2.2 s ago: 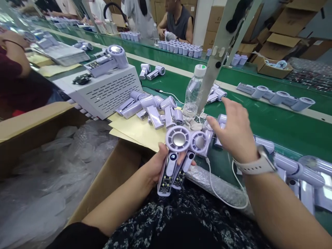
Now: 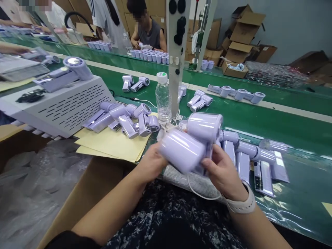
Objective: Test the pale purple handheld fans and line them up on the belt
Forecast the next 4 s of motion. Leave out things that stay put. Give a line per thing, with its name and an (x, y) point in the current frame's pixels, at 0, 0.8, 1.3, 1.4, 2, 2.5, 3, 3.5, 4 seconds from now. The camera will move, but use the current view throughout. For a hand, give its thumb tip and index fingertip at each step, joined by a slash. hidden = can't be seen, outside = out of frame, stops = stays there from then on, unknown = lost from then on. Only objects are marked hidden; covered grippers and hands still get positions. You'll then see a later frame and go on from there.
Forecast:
pale purple handheld fan: (179, 152) (192, 148) (186, 150) (187, 153) (187, 149) (194, 151) (203, 153) (203, 156) (209, 162)
pale purple handheld fan: (205, 135) (223, 152) (223, 158) (224, 158) (224, 157) (225, 160) (226, 160) (236, 166) (235, 168)
left hand: (173, 154)/(176, 141) (201, 167)/(196, 153) (193, 158)/(193, 149) (195, 163)/(195, 153) (194, 158)/(193, 149) (192, 145)/(190, 146) (206, 161)/(202, 151) (204, 157)/(207, 155) (210, 173)/(206, 151)
right hand: (197, 154)/(195, 143) (217, 162)/(212, 156) (219, 163)/(212, 161) (218, 165)/(212, 162) (221, 162)/(214, 160) (233, 157)/(215, 159) (234, 158)/(222, 159) (246, 160)/(234, 162) (239, 160)/(232, 147)

